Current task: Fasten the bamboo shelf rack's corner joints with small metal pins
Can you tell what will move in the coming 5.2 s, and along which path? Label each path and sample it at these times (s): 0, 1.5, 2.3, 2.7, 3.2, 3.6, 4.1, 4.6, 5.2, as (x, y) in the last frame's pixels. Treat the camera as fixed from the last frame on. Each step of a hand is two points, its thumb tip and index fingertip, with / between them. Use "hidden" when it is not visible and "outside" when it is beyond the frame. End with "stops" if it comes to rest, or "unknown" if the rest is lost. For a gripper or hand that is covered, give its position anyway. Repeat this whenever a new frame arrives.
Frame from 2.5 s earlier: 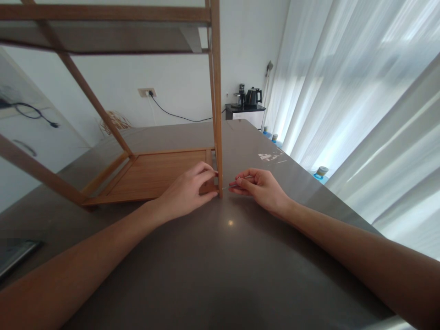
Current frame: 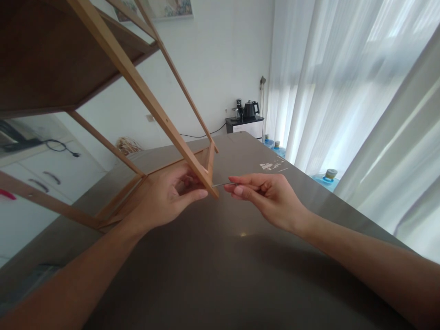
bamboo shelf rack: (69, 70) (62, 65) (61, 64) (55, 64) (57, 63) (54, 62) (41, 61) (52, 54) (41, 60)
small metal hex key: (224, 185) (225, 186) (231, 183) (221, 192) (218, 189) (223, 203) (220, 199) (219, 183) (221, 189)
left hand: (209, 192)/(207, 179) (209, 194)/(208, 182) (209, 194)/(207, 182) (208, 193)/(207, 180) (210, 194)/(208, 181) (210, 194)/(208, 181) (210, 192)/(208, 180) (211, 197)/(213, 189) (208, 193)/(208, 183)
right hand: (234, 191)/(226, 181) (232, 171)/(228, 184) (233, 173)/(234, 188) (225, 186)/(224, 195) (221, 188)/(218, 196) (217, 190)/(212, 185) (223, 199)/(210, 189) (216, 185)/(215, 172) (222, 190)/(219, 192)

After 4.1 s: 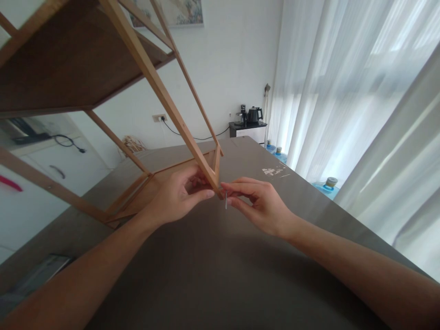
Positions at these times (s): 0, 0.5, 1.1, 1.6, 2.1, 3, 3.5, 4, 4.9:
bamboo shelf rack: (82, 69) (93, 63) (85, 68) (90, 68) (99, 69) (108, 72) (108, 71) (120, 82) (131, 94)
small metal hex key: (226, 199) (224, 184) (227, 190) (230, 204) (229, 195) (230, 185) (233, 184) (236, 200) (234, 204)
left hand: (216, 192)/(215, 181) (217, 197)/(219, 189) (215, 193)/(215, 183) (215, 193)/(215, 186) (218, 197)/(220, 191) (219, 202)/(220, 195) (220, 203)/(220, 195) (223, 209)/(225, 200) (227, 204)/(231, 196)
right hand: (229, 199)/(216, 189) (222, 186)/(221, 174) (227, 191)/(224, 193) (228, 194)/(224, 193) (229, 198)/(225, 199) (227, 190)/(230, 201) (230, 189)/(234, 199) (234, 206)/(234, 214) (235, 211)/(234, 221)

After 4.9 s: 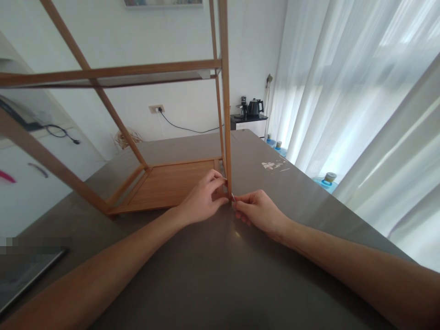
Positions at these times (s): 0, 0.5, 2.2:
bamboo shelf rack: (124, 78) (119, 78) (137, 78)
left hand: (226, 198)/(231, 190) (228, 198)/(230, 190) (27, 184)/(35, 179)
right hand: (234, 205)/(233, 215) (237, 204)/(231, 208) (243, 176)/(243, 178)

